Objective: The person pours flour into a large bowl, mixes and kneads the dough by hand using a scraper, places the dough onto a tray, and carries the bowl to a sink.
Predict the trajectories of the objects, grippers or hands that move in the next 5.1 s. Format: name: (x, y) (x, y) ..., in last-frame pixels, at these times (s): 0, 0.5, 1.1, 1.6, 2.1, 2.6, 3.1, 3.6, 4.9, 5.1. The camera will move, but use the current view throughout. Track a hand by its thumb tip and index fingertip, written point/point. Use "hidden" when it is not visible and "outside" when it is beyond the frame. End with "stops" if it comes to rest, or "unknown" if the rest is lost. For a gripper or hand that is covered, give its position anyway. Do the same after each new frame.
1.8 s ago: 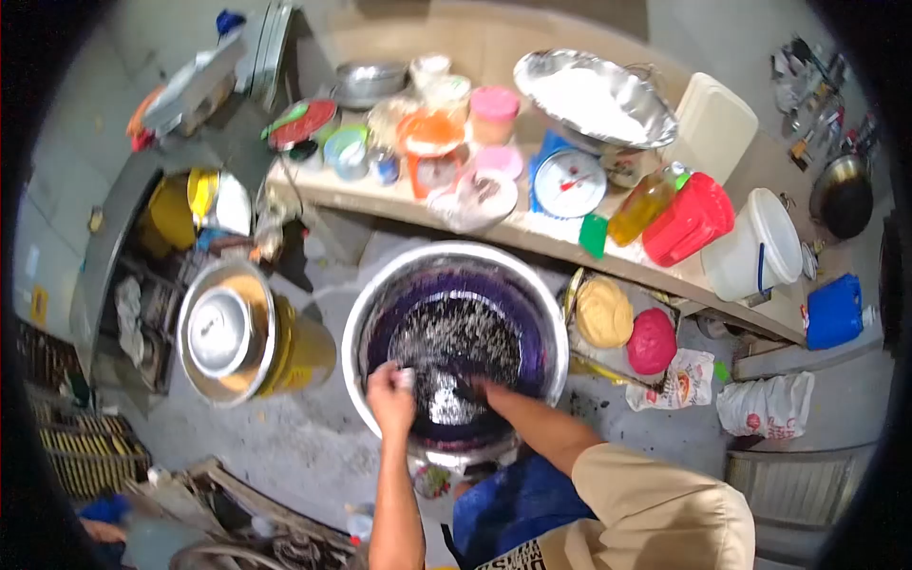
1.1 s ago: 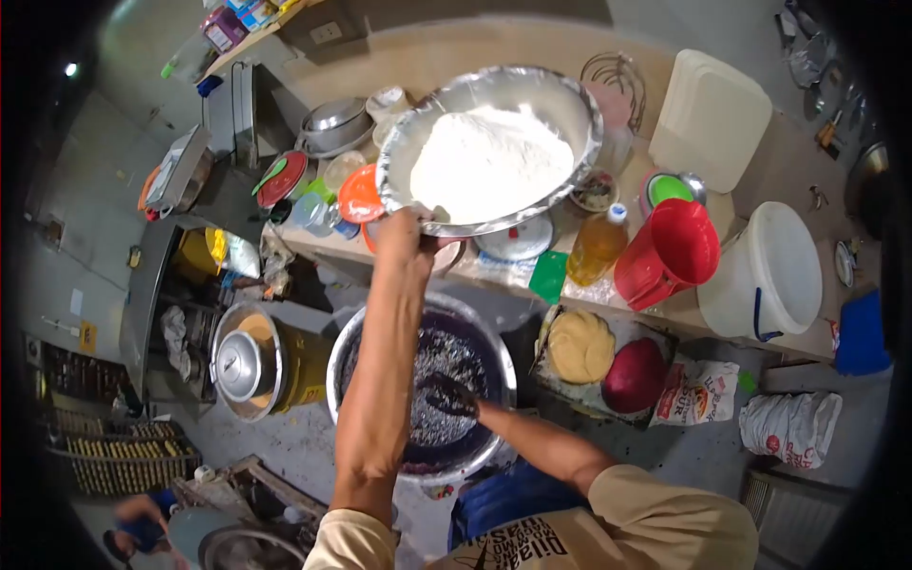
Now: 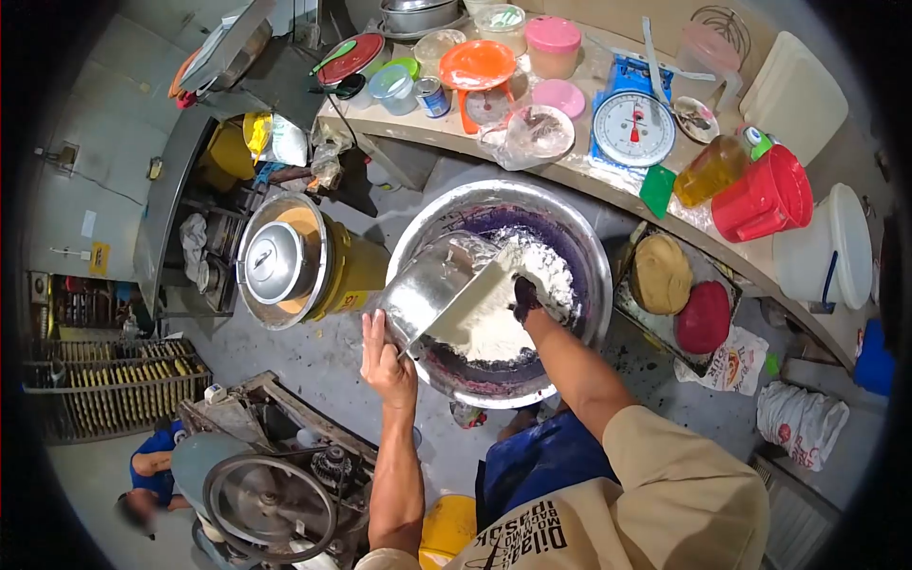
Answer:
steel flour bowl: (439, 295) (438, 313) (392, 207) (631, 36) (673, 40) stops
left hand: (389, 342)/(390, 354) (377, 357)/(372, 383) (330, 304)/(319, 284) (611, 52)/(599, 41) (601, 75)/(607, 89) (406, 331)/(393, 324) stops
right hand: (518, 273)/(513, 274) (494, 253)/(495, 254) (519, 290)/(523, 282) (517, 291)/(511, 280) (513, 299)/(512, 286) (458, 288)/(464, 259) (502, 302)/(499, 287) (508, 294)/(505, 281) (468, 314)/(470, 306) (498, 278)/(502, 273)

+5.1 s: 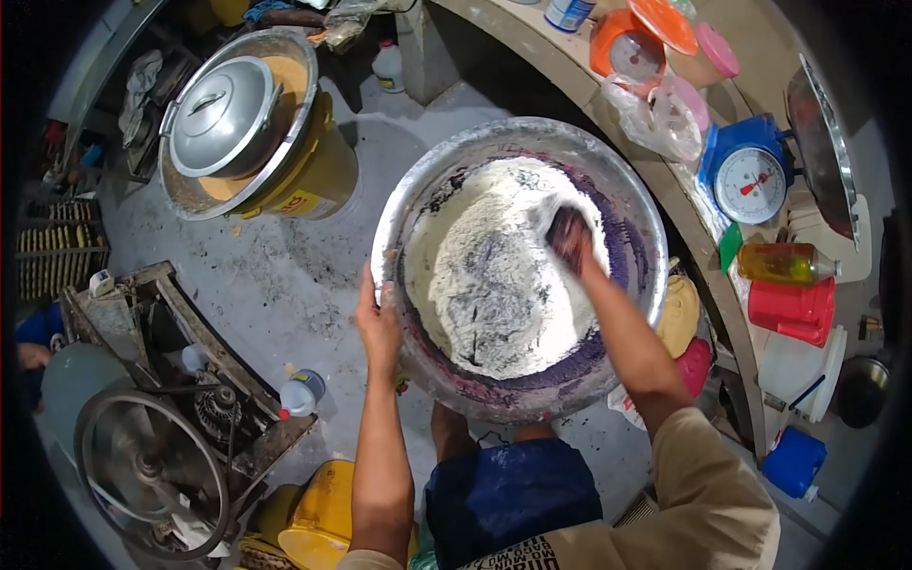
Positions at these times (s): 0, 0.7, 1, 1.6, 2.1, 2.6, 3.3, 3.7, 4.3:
large steel mixing basin: (519, 268) (515, 268) (510, 269) (509, 269) (512, 267) (512, 269) (504, 275) stops
left hand: (380, 288)/(362, 264) (379, 286)/(363, 263) (377, 288)/(361, 265) (377, 288)/(359, 266) (377, 285)/(362, 262) (377, 288)/(360, 265) (395, 352)/(374, 336) (377, 300)/(359, 281) (382, 285)/(361, 266)
right hand: (520, 251)/(521, 245) (532, 352)/(511, 329) (490, 269)/(488, 234) (484, 257)/(482, 232) (505, 172)/(506, 171) (529, 324)/(501, 313) (558, 280)/(556, 251) (521, 266)/(514, 240) (440, 279)/(425, 263)

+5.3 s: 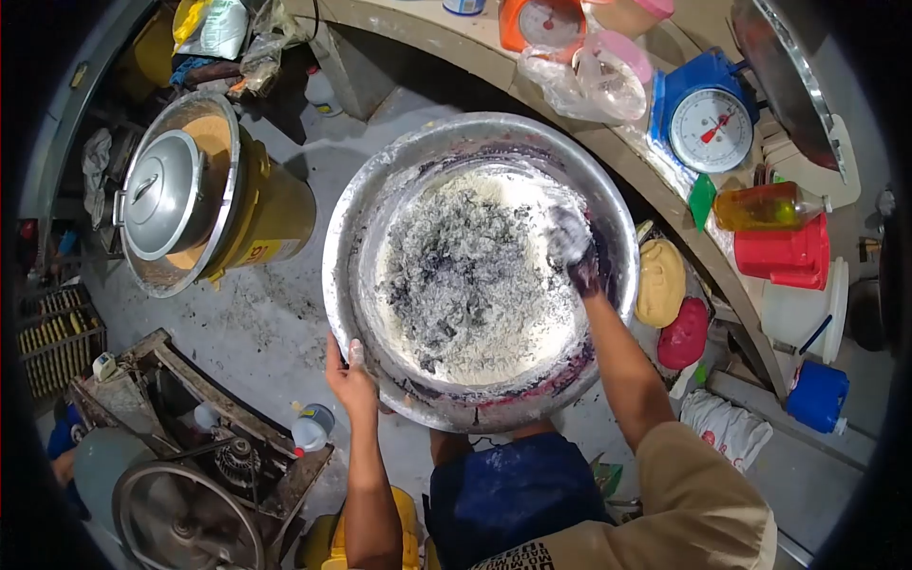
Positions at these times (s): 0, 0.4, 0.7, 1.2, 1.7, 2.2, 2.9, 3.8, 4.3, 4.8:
left hand: (356, 344)/(336, 330) (358, 337)/(337, 323) (348, 323)/(326, 307) (345, 326)/(328, 308) (339, 309)/(321, 291) (343, 322)/(321, 304) (349, 332)/(328, 316) (364, 369)/(342, 355) (348, 330)/(320, 308) (349, 322)/(315, 296)
right hand: (557, 228)/(548, 212) (474, 256)/(462, 242) (474, 196)/(471, 174) (487, 335)/(459, 322) (444, 277)/(450, 261) (433, 222)/(437, 197) (507, 328)/(493, 302) (577, 276)/(570, 258) (497, 273)/(485, 256) (397, 263)/(382, 256)

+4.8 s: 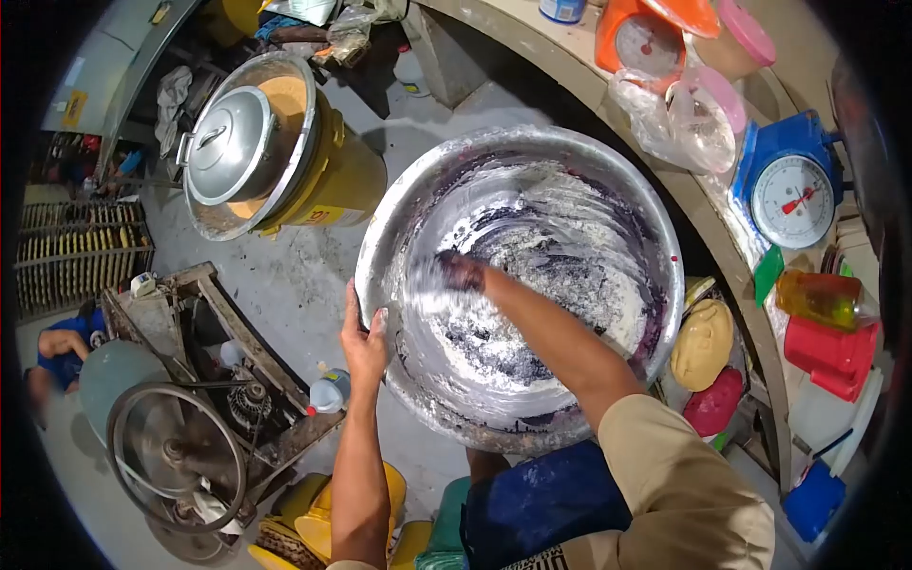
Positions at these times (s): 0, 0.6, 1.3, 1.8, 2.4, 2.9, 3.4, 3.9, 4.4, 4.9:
large steel mixing basin: (519, 288) (527, 289) (511, 302) (509, 289) (507, 284) (496, 331) (517, 306) (503, 310) (488, 316) (470, 345)
purple floury dough: (527, 285) (535, 300) (517, 298) (518, 284) (531, 301) (500, 302) (493, 305) (501, 323) (513, 292) (504, 312)
left hand: (381, 312)/(352, 279) (385, 317)/(359, 284) (374, 320)/(346, 293) (373, 323)/(355, 304) (377, 309)/(360, 287) (376, 316)/(350, 285) (377, 331)/(362, 312) (376, 323)/(358, 304) (378, 336)/(356, 313) (363, 277)/(335, 243)
right hand: (448, 259)/(434, 248) (550, 331)/(542, 321) (560, 264)/(553, 253) (460, 357)/(452, 355) (503, 317)/(501, 309) (536, 272)/(521, 268) (444, 270)/(433, 268) (428, 280)/(417, 279) (549, 360)/(543, 340) (505, 321)/(507, 312)

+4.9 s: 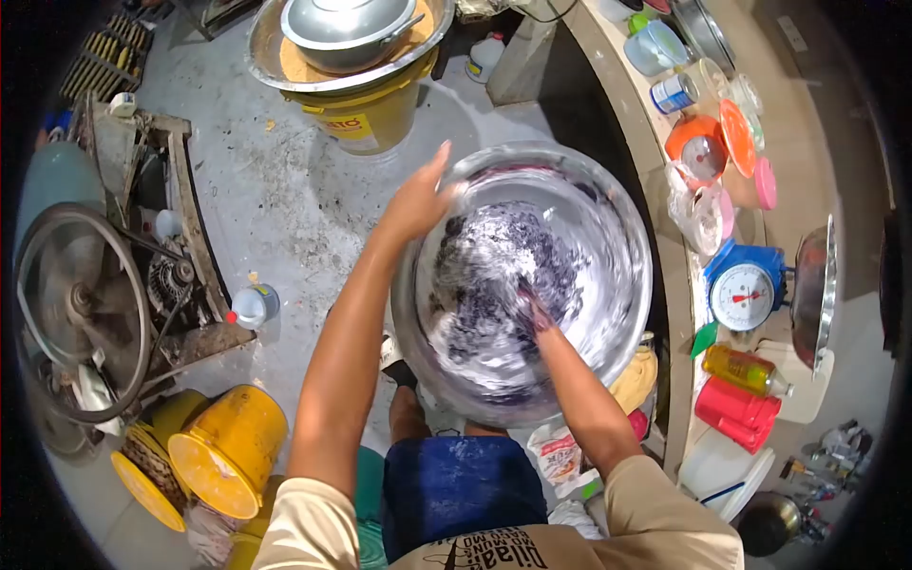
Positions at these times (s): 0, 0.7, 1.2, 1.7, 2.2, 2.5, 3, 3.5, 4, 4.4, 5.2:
large steel mixing basin: (522, 284) (532, 280) (533, 262) (541, 278) (542, 262) (546, 273) (545, 253) (526, 283) (529, 270) (538, 267) (543, 274)
purple floury dough: (506, 282) (512, 276) (514, 264) (520, 281) (507, 267) (516, 282) (510, 289) (496, 263) (496, 255) (508, 281) (511, 275)
left hand: (455, 188)/(442, 147) (413, 270)/(400, 252) (421, 271)/(402, 249) (418, 260)/(402, 239) (428, 246)/(411, 224) (428, 242)/(411, 220) (437, 246)/(415, 220) (416, 265)/(394, 231) (416, 256)/(400, 231) (422, 254)/(407, 231) (424, 254)/(407, 231)
right hand: (508, 289)/(505, 284) (456, 328)/(448, 311) (519, 281)/(527, 267) (547, 299)/(536, 285) (483, 230)/(474, 219) (487, 340)/(473, 327) (498, 323)/(491, 312) (516, 265)/(516, 237) (505, 200)/(494, 198) (487, 343)/(475, 325) (520, 311)/(516, 297)

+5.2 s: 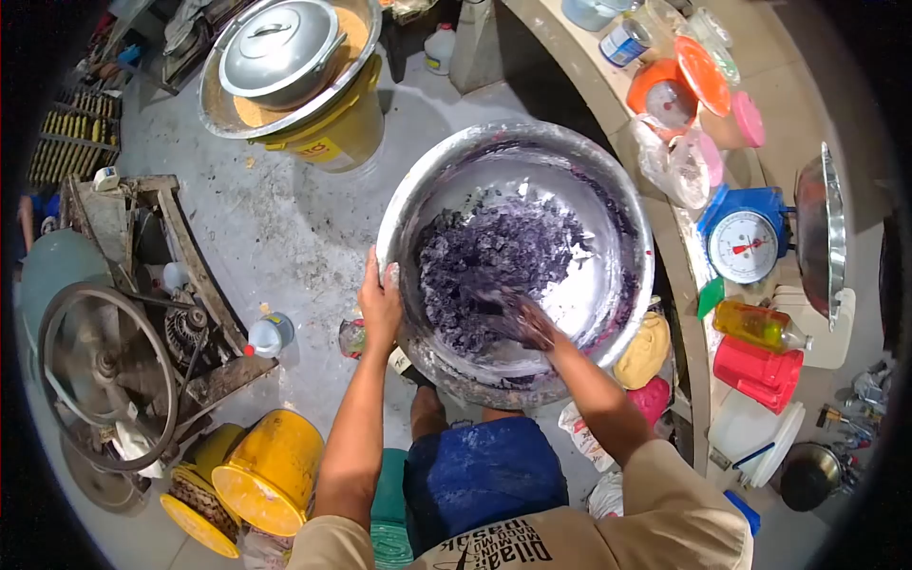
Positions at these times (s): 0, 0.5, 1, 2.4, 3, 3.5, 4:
purple floury dough: (492, 268) (476, 273) (494, 299) (471, 254) (474, 274) (494, 271) (487, 268)
left hand: (392, 266)/(374, 246) (403, 247)/(386, 230) (395, 253)/(379, 233) (386, 263)/(374, 243) (390, 257)/(375, 239) (393, 263)/(375, 244) (396, 265)/(378, 245)
right hand: (506, 303)/(501, 289) (479, 227)/(474, 221) (492, 348)/(484, 337) (461, 249)/(454, 218) (442, 216)/(429, 221) (510, 345)/(498, 329) (460, 286)/(463, 281)

